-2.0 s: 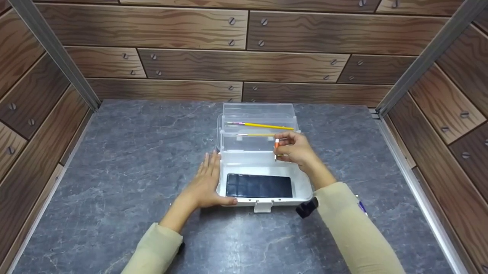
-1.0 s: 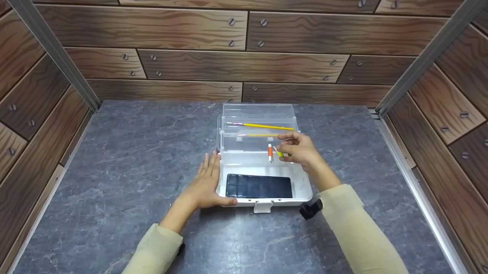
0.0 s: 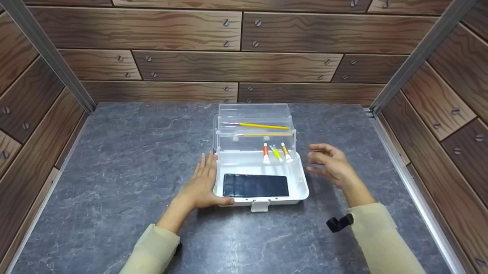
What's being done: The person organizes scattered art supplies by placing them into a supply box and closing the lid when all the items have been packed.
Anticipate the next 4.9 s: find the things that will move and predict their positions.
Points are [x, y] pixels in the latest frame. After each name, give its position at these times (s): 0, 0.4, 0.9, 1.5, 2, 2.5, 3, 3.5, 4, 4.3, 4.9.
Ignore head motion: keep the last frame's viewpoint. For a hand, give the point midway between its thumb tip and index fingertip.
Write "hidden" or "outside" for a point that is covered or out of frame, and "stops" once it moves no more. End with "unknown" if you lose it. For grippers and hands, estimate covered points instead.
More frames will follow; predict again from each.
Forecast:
purple paint tube: [357, 203] [357, 203] [357, 203] [357, 203] [357, 203] [357, 203] [355, 204] [356, 204] [356, 203] [355, 203] [347, 198]
right hand: [314, 154] [330, 161] [349, 169] [359, 180] [361, 186] [357, 190] [353, 193] [354, 198] [354, 201] [355, 202] [345, 194]

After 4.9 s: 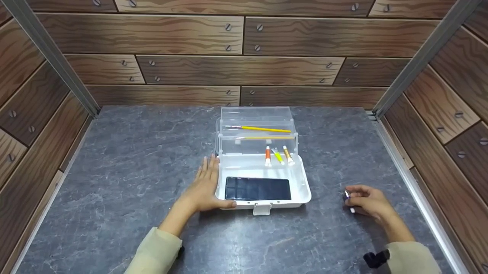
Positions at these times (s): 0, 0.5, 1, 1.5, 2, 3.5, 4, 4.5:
purple paint tube: [349, 202] [340, 192] [329, 182] [312, 170] [294, 160] [265, 153] [261, 152] [260, 153]
right hand: [348, 198] [340, 188] [330, 179] [314, 167] [297, 159] [267, 152] [265, 151] [263, 152]

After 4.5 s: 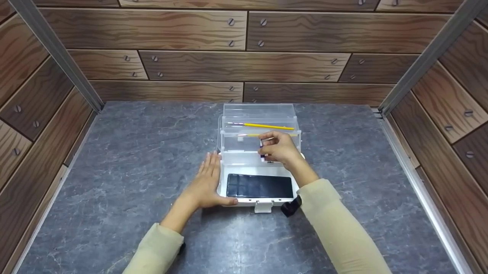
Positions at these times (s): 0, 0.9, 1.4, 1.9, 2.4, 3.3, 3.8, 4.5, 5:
purple paint tube: [262, 151] [244, 154] stops
right hand: [265, 149] [273, 147] [294, 144] [311, 132] [307, 134] [300, 132] [301, 131] [305, 129] [307, 129]

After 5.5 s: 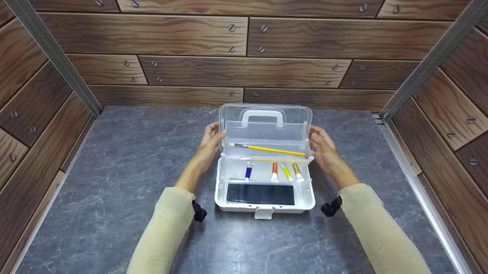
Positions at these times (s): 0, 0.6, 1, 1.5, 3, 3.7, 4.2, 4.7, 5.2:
white supply box with clear lid: [265, 162] [265, 163] [265, 165] [265, 166] [266, 172] [265, 165] stops
left hand: [231, 132] [229, 121] [233, 122] [235, 125] [254, 157] [255, 166] [257, 174] stops
right hand: [314, 135] [318, 136] [326, 127] [314, 117] [299, 156] [295, 165] [293, 173] stops

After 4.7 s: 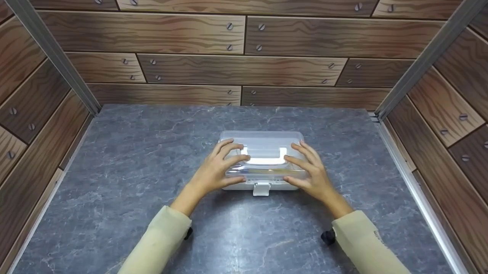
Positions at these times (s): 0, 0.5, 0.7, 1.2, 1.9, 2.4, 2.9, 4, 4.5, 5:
left hand: [255, 172] [254, 173] [257, 171] [273, 164] unknown
right hand: [291, 171] [290, 172] [290, 172] [291, 172] [289, 196] [282, 197] [278, 198] [273, 195] [282, 187] [273, 177]

